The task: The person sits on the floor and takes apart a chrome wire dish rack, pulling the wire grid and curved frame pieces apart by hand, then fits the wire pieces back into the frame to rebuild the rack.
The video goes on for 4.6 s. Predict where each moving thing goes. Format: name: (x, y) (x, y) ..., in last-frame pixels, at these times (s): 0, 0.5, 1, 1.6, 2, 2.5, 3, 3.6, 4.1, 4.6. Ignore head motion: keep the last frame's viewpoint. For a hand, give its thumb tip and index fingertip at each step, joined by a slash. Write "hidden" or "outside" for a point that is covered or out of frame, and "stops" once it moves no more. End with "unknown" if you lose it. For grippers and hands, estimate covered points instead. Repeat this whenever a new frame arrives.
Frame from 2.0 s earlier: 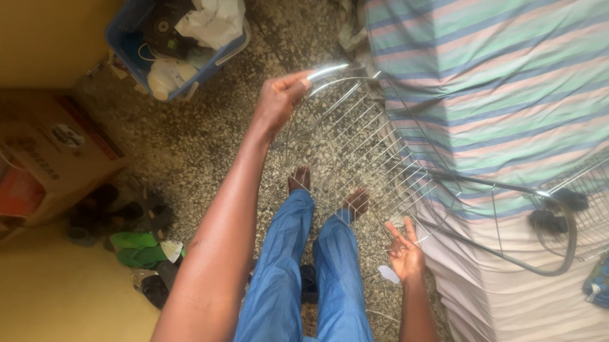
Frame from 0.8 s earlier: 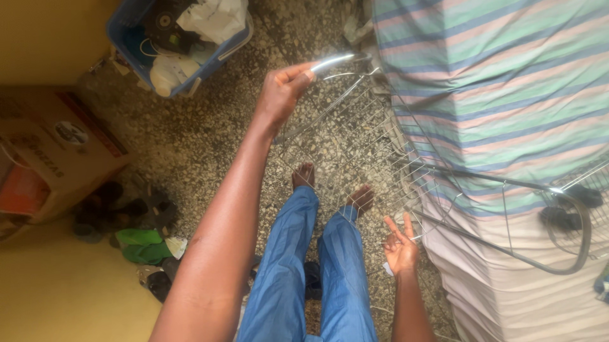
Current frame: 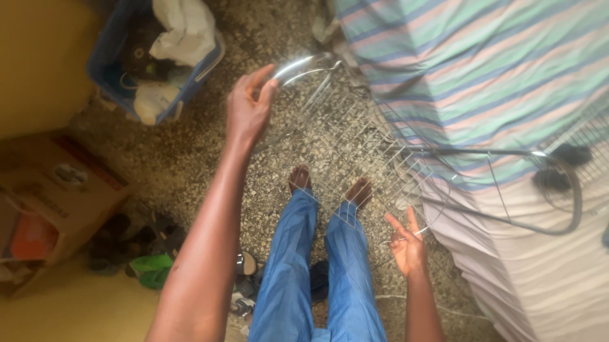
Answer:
chrome wire basket shelf: (347, 152) (372, 168) (427, 198) (460, 228) (476, 239) (482, 239) (471, 236) (462, 229) (456, 224) (451, 221)
chrome U-shaped side frame: (276, 81) (282, 95) (361, 120) (422, 169) (457, 192) (463, 193) (447, 184) (426, 177) (417, 170) (407, 166)
chrome U-shaped side frame: (514, 188) (514, 188) (514, 188) (514, 188) (514, 188) (508, 196) (485, 219) (461, 235) (446, 237) (442, 231)
left hand: (273, 81)/(269, 67) (392, 206)/(403, 189) (499, 278)/(496, 266) (526, 295)/(515, 289) (529, 299)/(517, 294) (533, 302)/(522, 296) (529, 300)/(518, 294) (527, 301)/(515, 294) (525, 299)/(514, 291) (521, 299)/(514, 291)
right hand: (400, 226)/(410, 205) (432, 243)/(437, 222) (484, 264)/(465, 253) (501, 292)/(485, 276) (602, 295)/(600, 280) outside outside (581, 291)/(564, 283) (566, 289)/(565, 273) (557, 273)/(561, 258)

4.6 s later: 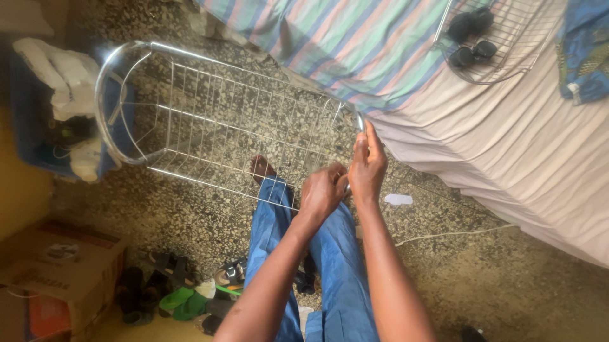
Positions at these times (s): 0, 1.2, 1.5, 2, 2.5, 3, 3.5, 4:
chrome wire basket shelf: (236, 131) (215, 127) (212, 123) (207, 123) (207, 124) (217, 122) (224, 116) (224, 117)
chrome U-shaped side frame: (103, 95) (79, 96) (68, 95) (62, 100) (69, 102) (89, 101) (96, 93) (97, 97)
chrome U-shaped side frame: (360, 152) (352, 146) (354, 143) (356, 139) (357, 143) (356, 146) (358, 142) (363, 144)
left hand: (346, 177)/(344, 172) (323, 174)/(327, 172) (318, 175)/(323, 165) (315, 173)/(318, 164) (292, 161)/(298, 155) (309, 109)/(317, 117) (317, 106)/(322, 107) (314, 115)/(313, 106)
right hand: (362, 136)/(368, 120) (333, 130)/(337, 118) (330, 127)/(334, 116) (324, 125)/(330, 114) (328, 128)/(334, 115) (334, 129)/(339, 116) (344, 123)/(345, 110) (346, 123)/(349, 109)

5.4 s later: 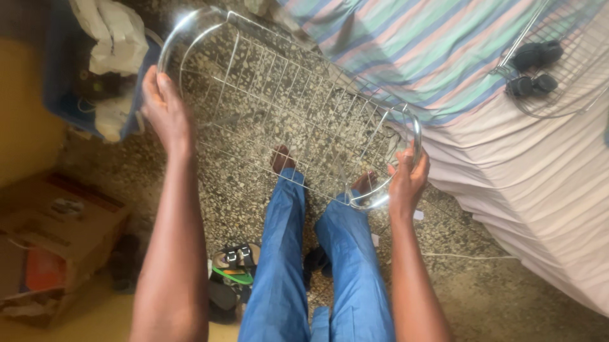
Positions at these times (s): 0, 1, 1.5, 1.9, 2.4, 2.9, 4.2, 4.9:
chrome U-shaped side frame: (164, 66) (168, 63) (168, 62) (167, 64) (165, 51) stops
chrome U-shaped side frame: (411, 157) (411, 162) (413, 162) (411, 166) (412, 167) (409, 168) (468, 95) (468, 95)
pair of black caster wheels: (536, 55) (536, 55) (536, 55) (536, 55) (536, 55) (536, 55) (536, 55) (554, 38)
left hand: (162, 77)/(153, 71) (163, 73)/(166, 64) (165, 77)/(167, 67) (176, 96)/(149, 73) (233, 117)/(210, 86) (304, 122)/(284, 86) outside outside
right hand: (408, 150)/(414, 143) (413, 153)/(409, 145) (413, 152)/(412, 145) (409, 160)/(414, 154) (407, 166)/(414, 160) (433, 163)/(449, 150) outside outside

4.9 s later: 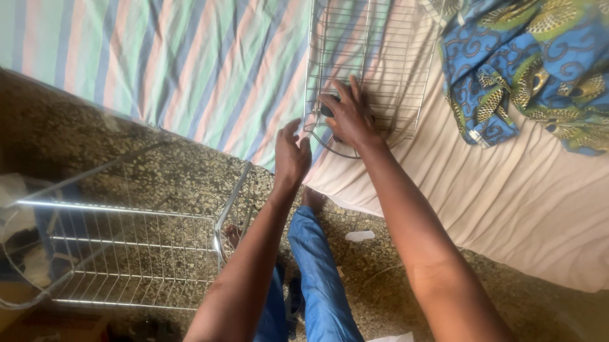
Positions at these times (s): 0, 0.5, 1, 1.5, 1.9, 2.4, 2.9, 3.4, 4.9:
pair of black caster wheels: (338, 101) (345, 103) (425, 164) (421, 170) (412, 178) stops
pair of black caster wheels: (350, 126) (350, 126) (350, 126) (350, 126) (346, 129) (348, 127) (416, 155) (434, 148) (441, 152)
left hand: (306, 132)/(297, 112) (311, 138)/(301, 118) (335, 157)/(329, 138) (344, 165)/(338, 146) (325, 160)/(318, 142) (317, 161)/(309, 143) (331, 162)/(324, 146) (339, 162)/(334, 146) (318, 99)/(309, 89)
right hand: (325, 119)/(315, 91) (331, 116)/(331, 89) (438, 151)/(460, 150) (423, 160)/(447, 147) (335, 142)/(344, 114) (331, 138)/(347, 118) (413, 155)/(436, 146) (432, 144)/(460, 130) (427, 112)/(435, 105)

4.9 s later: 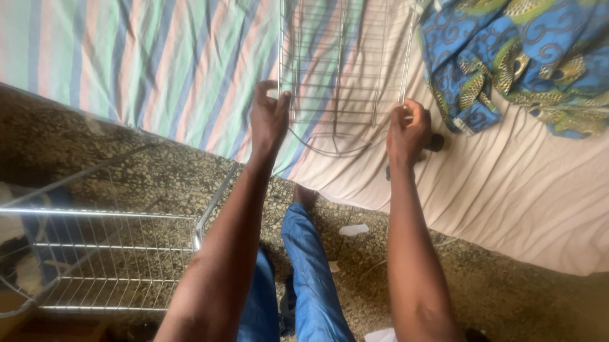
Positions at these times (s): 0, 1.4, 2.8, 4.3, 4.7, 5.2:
chrome wire basket shelf: (344, 62) (128, 257) (117, 318) outside (156, 336) (134, 321)
left hand: (286, 91)/(277, 81) outside outside outside outside outside/(66, 337)
right hand: (397, 100)/(405, 92) outside outside outside outside outside

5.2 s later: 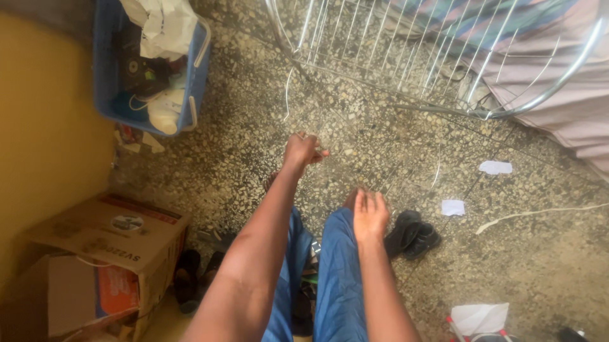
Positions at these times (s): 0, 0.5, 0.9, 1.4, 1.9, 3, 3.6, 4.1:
chrome U-shaped side frame: (276, 21) (276, 21) (276, 21) outside outside outside outside outside
chrome wire basket shelf: (364, 143) (367, 109) (362, 85) (363, 74) (353, 61) (372, 40) (373, 36) (377, 37)
left hand: (316, 132)/(303, 126) (338, 100)/(309, 96) (303, 66)/(271, 50) (284, 44)/(289, 32) (278, 39)/(278, 26) (271, 46)/(272, 27) (270, 43)/(271, 22) (274, 43)/(276, 25)
right hand: (383, 186)/(377, 181) (366, 156)/(359, 154) (362, 130)/(352, 129) (364, 133)/(352, 131) (348, 108)/(341, 111) (357, 86)/(356, 91) (385, 76)/(382, 80) (389, 70)/(387, 70)

